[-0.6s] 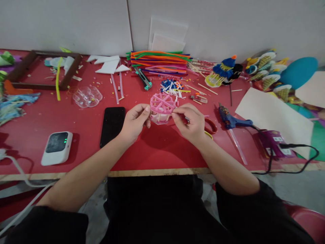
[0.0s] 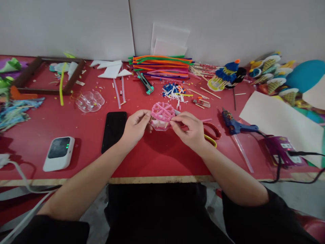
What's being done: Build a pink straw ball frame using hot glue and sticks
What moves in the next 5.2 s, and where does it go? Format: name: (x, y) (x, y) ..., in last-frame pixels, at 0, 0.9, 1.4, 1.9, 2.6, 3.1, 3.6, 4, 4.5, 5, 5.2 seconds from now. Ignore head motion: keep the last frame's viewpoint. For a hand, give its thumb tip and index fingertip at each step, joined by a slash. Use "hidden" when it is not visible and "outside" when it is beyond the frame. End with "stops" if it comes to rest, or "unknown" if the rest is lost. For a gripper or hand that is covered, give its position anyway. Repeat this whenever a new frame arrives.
pink straw and stick frame: (162, 116) (160, 116) (160, 116) (160, 116) (160, 116) (160, 116) (155, 112) (150, 108) (159, 111) (159, 114) (159, 114)
long pink straw: (204, 121) (182, 142) (180, 143) (179, 140) stops
left hand: (154, 113)/(152, 119) (141, 106)/(144, 107) (142, 131)/(142, 130) (154, 79)/(157, 73) (169, 82)/(162, 82) (157, 138)/(148, 94) (158, 129)/(144, 95) (158, 125)/(143, 94) (154, 126)/(153, 96) (154, 117)/(156, 104) (155, 120)/(157, 102)
right hand: (172, 122)/(169, 124) (161, 141)/(161, 142) (164, 143)/(164, 146) (162, 140)/(162, 144) (163, 139)/(160, 141) (198, 120)/(201, 121) (199, 111)/(199, 115) (175, 99)/(174, 100) (164, 113)/(163, 105) (168, 113)/(164, 105) (169, 115)/(166, 105)

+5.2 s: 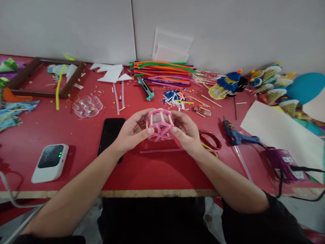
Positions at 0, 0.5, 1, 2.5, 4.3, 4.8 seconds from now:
pink straw and stick frame: (160, 125) (161, 125) (161, 126) (160, 127) (142, 112) (154, 120)
blue hot glue gun: (235, 135) (235, 135) (235, 135) (235, 135) hidden (189, 141)
left hand: (155, 132)/(157, 112) (155, 140)/(154, 111) (153, 137)/(154, 112) (153, 132)/(155, 113) (150, 122)/(139, 111) (160, 130)/(153, 119)
right hand: (170, 127)/(167, 115) (170, 134)/(170, 116) (169, 136)/(170, 117) (170, 134)/(169, 120) unknown

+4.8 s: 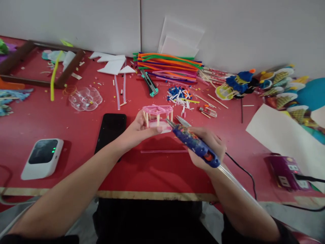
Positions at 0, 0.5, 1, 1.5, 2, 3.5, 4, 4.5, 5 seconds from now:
pink straw and stick frame: (158, 119) (162, 122) (164, 124) (164, 123) (163, 122) (161, 120) (159, 117) (154, 113) (150, 110)
long pink straw: (179, 151) (179, 151) (179, 151) (179, 151) (179, 151) (179, 151) (179, 151) (179, 151) (188, 150)
blue hot glue gun: (196, 144) (196, 145) (196, 147) (198, 147) (200, 145) (204, 141) (219, 128) (239, 137) (242, 139)
left hand: (163, 129)/(156, 117) (167, 133)/(162, 120) (169, 136)/(164, 122) (168, 136)/(163, 122) (167, 135)/(163, 121) (164, 133)/(162, 116) (161, 129)/(157, 116) (157, 122)/(153, 111) (152, 119)/(146, 108)

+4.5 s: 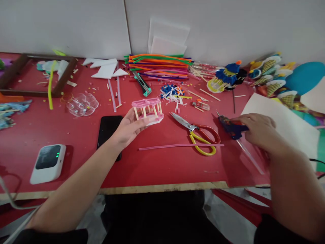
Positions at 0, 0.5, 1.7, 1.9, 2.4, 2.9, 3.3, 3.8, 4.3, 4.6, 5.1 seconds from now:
pink straw and stick frame: (148, 112) (143, 110) (158, 124) (158, 124) (158, 123) (157, 126) (155, 126) (156, 125) (156, 126) (156, 126) (160, 123)
long pink straw: (181, 145) (183, 144) (188, 134) (188, 135) (170, 133) (169, 136) (169, 135) (168, 135) (204, 136) stops
left hand: (151, 120)/(147, 110) (146, 118)/(140, 108) (158, 136)/(155, 110) (159, 137)/(156, 110) (160, 139)/(154, 111) (159, 145)/(155, 114) (158, 144)/(153, 114) (157, 146)/(155, 110) (157, 145)/(156, 112) (158, 148)/(156, 113) (159, 140)/(151, 123)
right hand: (245, 127)/(234, 122) (152, 150)/(151, 154) (172, 132)/(166, 134) (171, 133)/(167, 136) (171, 134)/(169, 138) (169, 137)/(168, 141) (168, 138)/(166, 140) (169, 137)/(166, 133) (166, 138)/(162, 134) (167, 137)/(164, 136) (170, 133)/(168, 132)

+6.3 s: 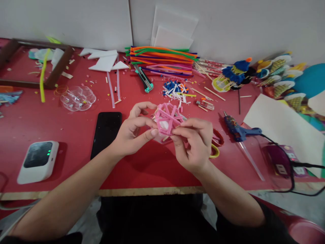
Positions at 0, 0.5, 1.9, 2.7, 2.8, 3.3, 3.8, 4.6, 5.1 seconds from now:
pink straw and stick frame: (168, 122) (168, 122) (158, 124) (147, 117) stops
long pink straw: (214, 139) (213, 139) (199, 122) (182, 118) stops
left hand: (160, 136)/(159, 134) (160, 135)/(159, 134) (119, 99)/(124, 115) (149, 108)/(145, 110) (148, 82)/(143, 86) (142, 16)/(143, 45) (147, 53)/(149, 62) (129, 56)/(134, 39) (139, 57)/(143, 42)
right hand: (175, 135)/(172, 133) (174, 135)/(172, 133) (163, 137)/(159, 133) (151, 111)/(141, 106) (148, 88)/(139, 85) (160, 36)/(149, 36) (154, 40)/(143, 44) (174, 81)/(174, 86) (157, 41)/(151, 42)

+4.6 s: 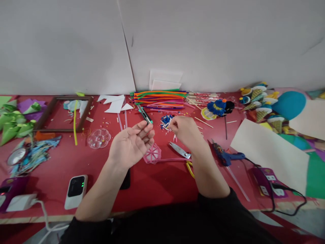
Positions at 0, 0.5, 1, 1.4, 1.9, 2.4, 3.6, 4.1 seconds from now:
left hand: (140, 132)/(142, 125) (146, 133)/(147, 125) (151, 135)/(154, 124) (146, 131)/(151, 121) (148, 133)/(156, 123) (147, 158)/(152, 152) (164, 176)/(164, 177) (164, 181)/(165, 181)
right hand: (170, 125)/(170, 129) (155, 130)/(152, 128) (161, 123)/(157, 127) (165, 121)/(161, 126) (170, 128)/(165, 133) (164, 124)/(169, 131) (166, 174)/(163, 176) (166, 176)/(163, 179)

